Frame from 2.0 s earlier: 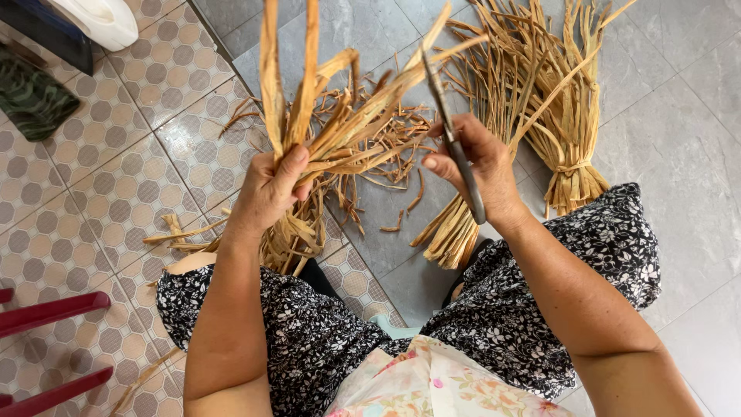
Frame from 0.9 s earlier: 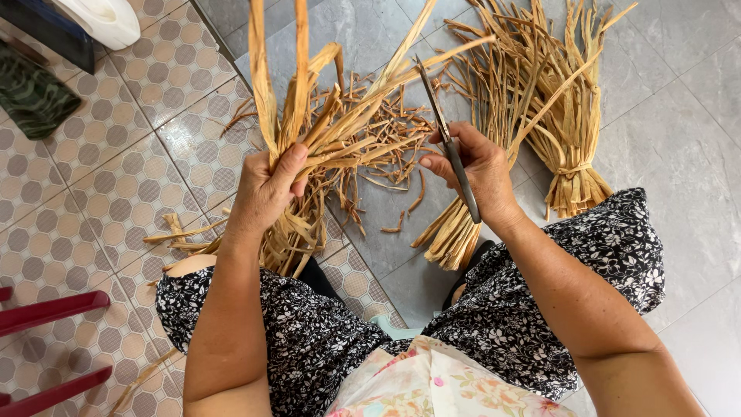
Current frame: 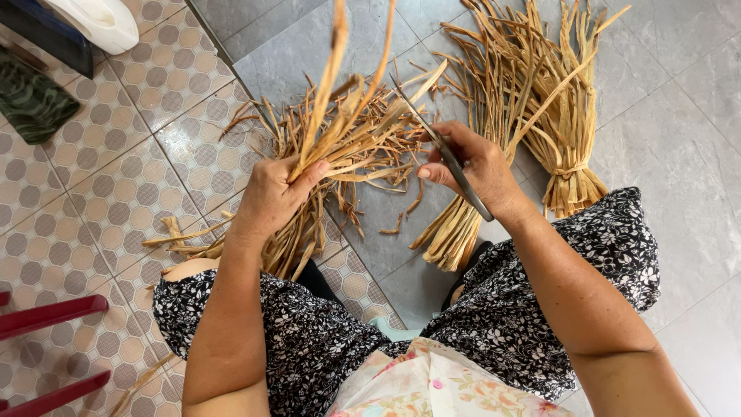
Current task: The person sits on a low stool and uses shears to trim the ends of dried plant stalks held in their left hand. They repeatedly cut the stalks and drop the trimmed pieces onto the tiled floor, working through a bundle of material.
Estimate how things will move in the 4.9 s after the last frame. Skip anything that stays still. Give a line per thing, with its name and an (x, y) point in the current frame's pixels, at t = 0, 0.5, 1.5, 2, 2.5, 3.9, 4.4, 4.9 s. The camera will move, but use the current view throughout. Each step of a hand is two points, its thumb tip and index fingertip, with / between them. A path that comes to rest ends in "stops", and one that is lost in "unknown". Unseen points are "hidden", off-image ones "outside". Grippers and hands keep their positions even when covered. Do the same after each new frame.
metal shears: (440, 146) (442, 143) (443, 144) (379, 194) (384, 172) (375, 174) (489, 152) (679, 171)
bunch of dried stalks: (310, 156) (316, 161) (282, 151) (288, 141) (272, 155) (337, 166) (454, 185) (492, 165)
left hand: (324, 166)/(321, 169) (331, 170)/(323, 169) (292, 138)/(302, 153) (261, 102)/(309, 86) (230, 115)/(291, 92) (287, 104)/(333, 104) (477, 226)/(463, 171) (505, 173)/(496, 154)
right hand: (420, 176)/(428, 137) (419, 169)/(426, 145) (416, 171)/(424, 132) (356, 228)/(367, 159) (377, 194)/(368, 165) (342, 227)/(353, 162) (435, 127)/(446, 115) outside/(714, 142)

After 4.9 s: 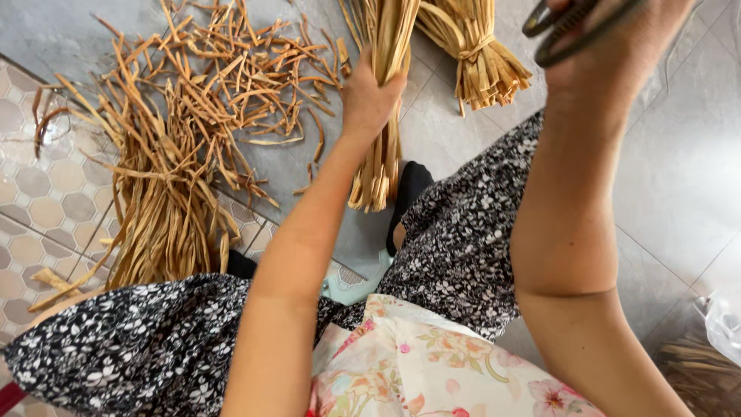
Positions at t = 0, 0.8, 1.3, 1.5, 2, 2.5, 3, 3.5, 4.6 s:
metal shears: (573, 23) (573, 2) (501, 76) (491, 70) (434, 61) (393, 37) (386, 19) (394, 10) outside
bunch of dried stalks: (384, 64) (390, 116) hidden hidden hidden hidden hidden hidden hidden
bunch of dried stalks: hidden hidden hidden hidden (211, 222) (182, 190) (137, 209) (148, 195) (197, 137)
left hand: (401, 70)/(385, 47) (411, 158)/(374, 121) (242, 140)/(232, 129) (160, 208)/(146, 213) (225, 256)/(197, 251) (193, 250)/(190, 242) (141, 253)/(132, 232) (158, 242)/(142, 231) (235, 181)/(221, 178)
right hand: outside outside (535, 45)/(499, 48) (516, 43)/(485, 47) (438, 7)/(420, 20) outside outside outside outside

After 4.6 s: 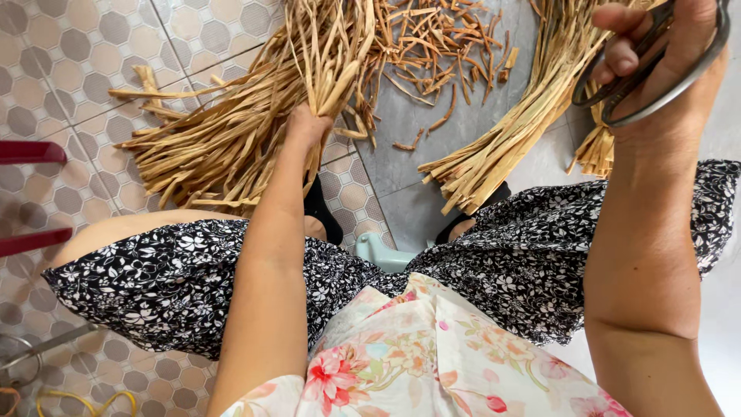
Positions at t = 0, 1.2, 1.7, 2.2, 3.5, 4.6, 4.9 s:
metal shears: (654, 58) (591, 50) (568, 31) (560, 29) (468, 36) (532, 18) (507, 6)
bunch of dried stalks: (324, 70) (233, 56) (199, 29) (199, 26) (214, 95) (430, 37) (446, 47)
left hand: (329, 123)/(318, 114) outside outside outside (201, 153)/outside (463, 26)/(471, 3) (475, 46)/(479, 33)
right hand: (694, 13)/(646, 16) outside outside outside (434, 34)/(444, 28) outside outside

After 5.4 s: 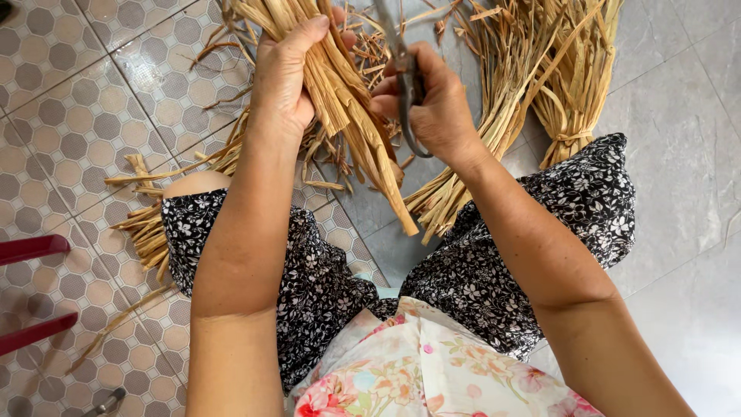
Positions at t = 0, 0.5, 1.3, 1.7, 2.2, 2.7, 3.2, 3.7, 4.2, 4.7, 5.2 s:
metal shears: (404, 70) (404, 76) (415, 82) (435, 72) (382, 85) (405, 106) (418, 85) (358, 135) (364, 170) (404, 105) (394, 97)
bunch of dried stalks: (324, 70) (316, 70) (290, 68) (290, 71) (318, 76) (312, 77) (306, 78) (281, 72) (269, 64) (297, 58) (319, 47)
left hand: (323, 19)/(324, 5) (298, 9)/(308, 1) outside outside (294, 12)/(298, 16) unknown
right hand: (373, 102)/(389, 73) (382, 106)/(392, 82) (392, 111)/(405, 91) (402, 91)/(421, 72) (355, 115)/(370, 87) (392, 145)/(401, 121) (381, 116)/(397, 58) (347, 167)/(351, 133) (357, 200)/(352, 161) (387, 148)/(398, 80) (376, 143)/(397, 80)

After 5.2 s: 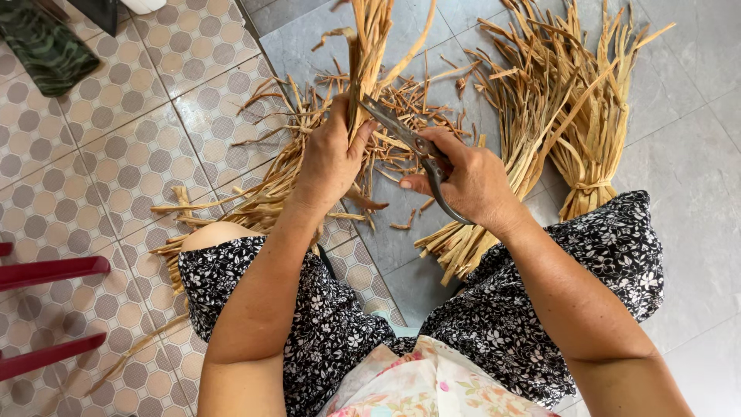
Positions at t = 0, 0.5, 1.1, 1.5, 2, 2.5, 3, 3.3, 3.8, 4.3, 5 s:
metal shears: (421, 148) (427, 150) (466, 129) (463, 133) (461, 136) (488, 122) (466, 124) (463, 124) (455, 127) (474, 125) (445, 134)
bunch of dried stalks: (357, 104) (360, 103) (354, 103) (356, 104) (366, 112) (363, 116) (363, 126) (357, 127) (362, 132) (321, 123) (339, 126)
left hand: (373, 121)/(358, 104) (372, 122)/(358, 103) (364, 121)/(353, 105) (363, 129)/(351, 109) (369, 144)/(356, 115) (359, 145)/(350, 112) (352, 148)/(354, 113) (346, 147)/(352, 110) (344, 149)/(359, 114) (324, 138)/(323, 112) (327, 141)/(336, 108)
right hand: (403, 188)/(424, 134) (406, 185)/(425, 132) (433, 163)/(442, 126) (437, 168)/(448, 113) (441, 165)/(446, 124) (458, 152)/(463, 117) (445, 161)/(463, 110) (445, 158)/(462, 109) (435, 160)/(455, 116) (450, 154)/(447, 128) (430, 149)/(422, 149)

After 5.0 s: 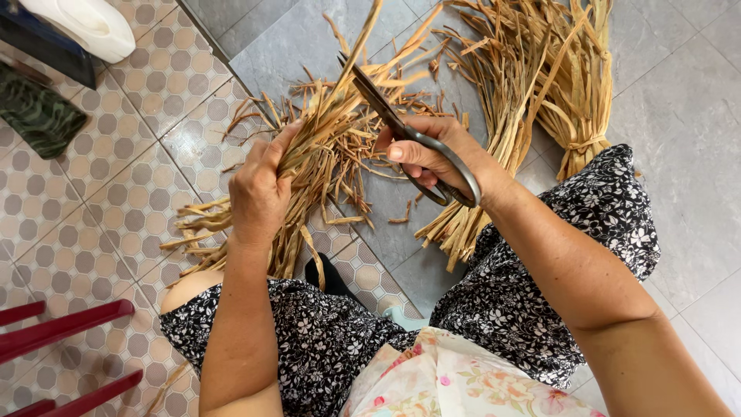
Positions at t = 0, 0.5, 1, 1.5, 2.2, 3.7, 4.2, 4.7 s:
metal shears: (402, 131) (439, 97) (470, 77) (407, 134) (404, 132) (393, 154) (410, 139) (449, 91)
bunch of dried stalks: (301, 141) (306, 147) (274, 150) (254, 150) (272, 150) (231, 157) (228, 161) (226, 169)
left hand: (294, 158)/(292, 125) (293, 171)/(296, 133) (286, 161)/(292, 149) (266, 152)/(277, 155) (284, 159)/(293, 158) (238, 155)/(251, 160) (234, 158)/(249, 162) (230, 171)/(249, 157)
right hand: (387, 150)/(384, 150) (416, 120)/(413, 97) (438, 86)/(437, 73) (389, 163)/(387, 141) (386, 155)/(384, 142) (375, 185)/(374, 149) (389, 152)/(387, 142) (437, 93)/(420, 96)

